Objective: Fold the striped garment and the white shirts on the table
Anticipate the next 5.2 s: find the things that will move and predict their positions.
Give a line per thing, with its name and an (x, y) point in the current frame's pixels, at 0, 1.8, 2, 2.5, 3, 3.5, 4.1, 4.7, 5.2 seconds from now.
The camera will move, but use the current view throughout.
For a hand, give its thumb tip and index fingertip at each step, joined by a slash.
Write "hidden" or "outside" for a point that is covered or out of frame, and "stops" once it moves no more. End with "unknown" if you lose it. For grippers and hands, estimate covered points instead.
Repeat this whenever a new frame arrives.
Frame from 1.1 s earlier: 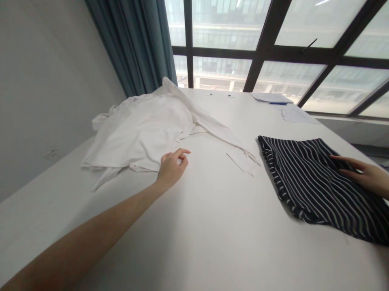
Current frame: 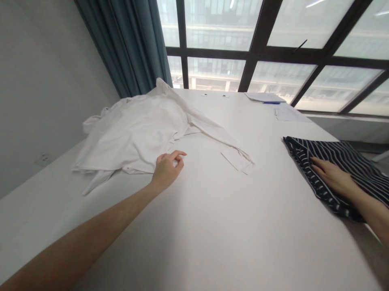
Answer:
left hand: (181, 161)/(186, 155) (182, 161)/(187, 156) (182, 162)/(187, 157) (182, 162)/(188, 157) (185, 168)/(193, 162) (169, 157)/(173, 147) (163, 156)/(173, 148) (164, 157)/(177, 150) (167, 157)/(179, 154)
right hand: (308, 164)/(305, 158) (324, 156)/(335, 153) (322, 156)/(335, 153) (269, 149)/(267, 142) (248, 156)/(242, 152) (249, 156)/(243, 152) stops

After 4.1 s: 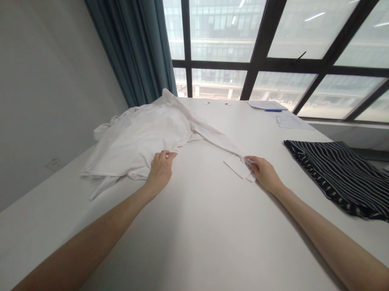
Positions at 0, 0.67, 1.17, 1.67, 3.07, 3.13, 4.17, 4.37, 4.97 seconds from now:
white button-up shirt: (147, 140) (147, 140) (148, 141) (149, 138) (199, 173) (199, 172) (221, 183) stops
left hand: (167, 162)/(177, 154) (167, 164)/(180, 157) (170, 163)/(182, 161) (168, 164)/(173, 158) (159, 138)/(158, 132) (156, 137)/(152, 130) (191, 157)/(193, 156) (197, 158)/(195, 165) (178, 128)/(185, 127)
right hand: (253, 164)/(244, 159) (254, 164)/(245, 158) (253, 164)/(245, 159) (252, 163)/(248, 156) (251, 164)/(250, 160) (250, 166)/(247, 159) (255, 169)/(247, 158) (250, 171)/(245, 162) (251, 171)/(246, 164)

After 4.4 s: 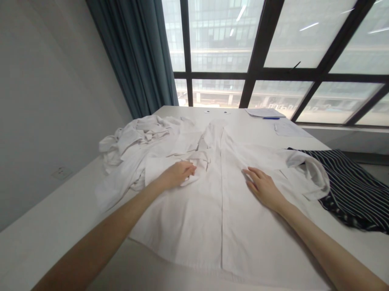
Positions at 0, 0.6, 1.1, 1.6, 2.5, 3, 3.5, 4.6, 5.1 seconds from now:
white button-up shirt: (219, 194) (218, 195) (212, 198) (213, 193) (214, 191) (214, 192) (215, 194) (215, 189) (213, 191)
left hand: (195, 168)/(194, 175) (177, 141)/(184, 139) (149, 126)/(149, 128) (171, 128)/(170, 124) (168, 125)/(167, 127) (195, 148)/(194, 148) (199, 163)/(196, 155) (176, 132)/(184, 135) (189, 135)/(194, 135)
right hand: (248, 181)/(243, 171) (248, 181)/(243, 173) (244, 197)/(236, 184) (253, 150)/(252, 144) (293, 138)/(298, 134) (242, 133)/(236, 128) (242, 141)/(241, 142) (271, 124)/(267, 122) (244, 142)/(239, 132)

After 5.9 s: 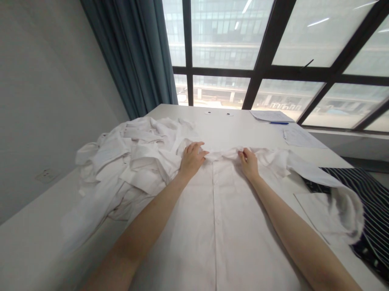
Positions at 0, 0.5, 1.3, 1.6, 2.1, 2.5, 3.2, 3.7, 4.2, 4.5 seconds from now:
left hand: (203, 156)/(209, 154) (205, 150)/(201, 161) (211, 159)/(211, 156) (207, 157)/(209, 158) (205, 149)/(199, 160) (203, 148)/(199, 158) (199, 149)/(200, 150) (198, 149)/(203, 144) (198, 151)/(206, 146) (198, 150)/(204, 142)
right hand: (240, 152)/(241, 157) (241, 152)/(238, 150) (225, 162)/(227, 160) (227, 160)/(230, 158) (231, 156)/(235, 153) (237, 150)/(240, 158) (238, 155)/(238, 150) (236, 159)/(233, 144) (237, 158)/(232, 156) (237, 158)/(230, 152)

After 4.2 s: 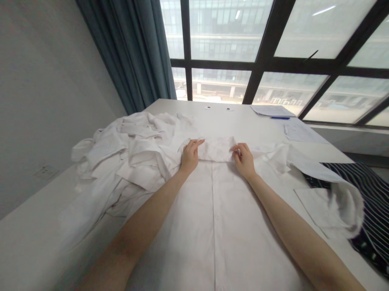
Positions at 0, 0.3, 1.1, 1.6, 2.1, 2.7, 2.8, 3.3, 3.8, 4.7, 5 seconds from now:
white button-up shirt: (213, 214) (213, 214) (213, 206) (213, 208) (212, 208) (212, 205) (212, 205) (212, 205) (212, 206) stops
left hand: (197, 147)/(205, 142) (197, 145)/(203, 138) (181, 146)/(184, 134) (159, 147)/(155, 145) (147, 174)/(151, 164) unknown
right hand: (236, 153)/(232, 151) (236, 154)/(230, 148) (241, 139)/(237, 122) (210, 156)/(208, 150) (226, 149)/(225, 142) (228, 150)/(228, 144) stops

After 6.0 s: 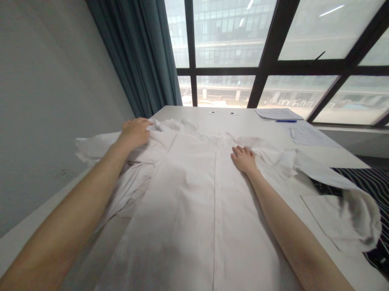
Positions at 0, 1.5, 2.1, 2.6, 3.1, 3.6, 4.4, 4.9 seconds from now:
left hand: (148, 130)/(152, 125) (194, 139)/(196, 138) (197, 152)/(198, 145) (198, 154)/(202, 150) (205, 159)/(204, 151) (201, 158)/(199, 150) unknown
right hand: (233, 154)/(233, 149) (235, 147)/(233, 142) (246, 148)/(249, 144) (241, 154)/(239, 150) (238, 153)/(241, 147) (226, 156)/(224, 150) (230, 148)/(231, 142) (251, 160)/(252, 153)

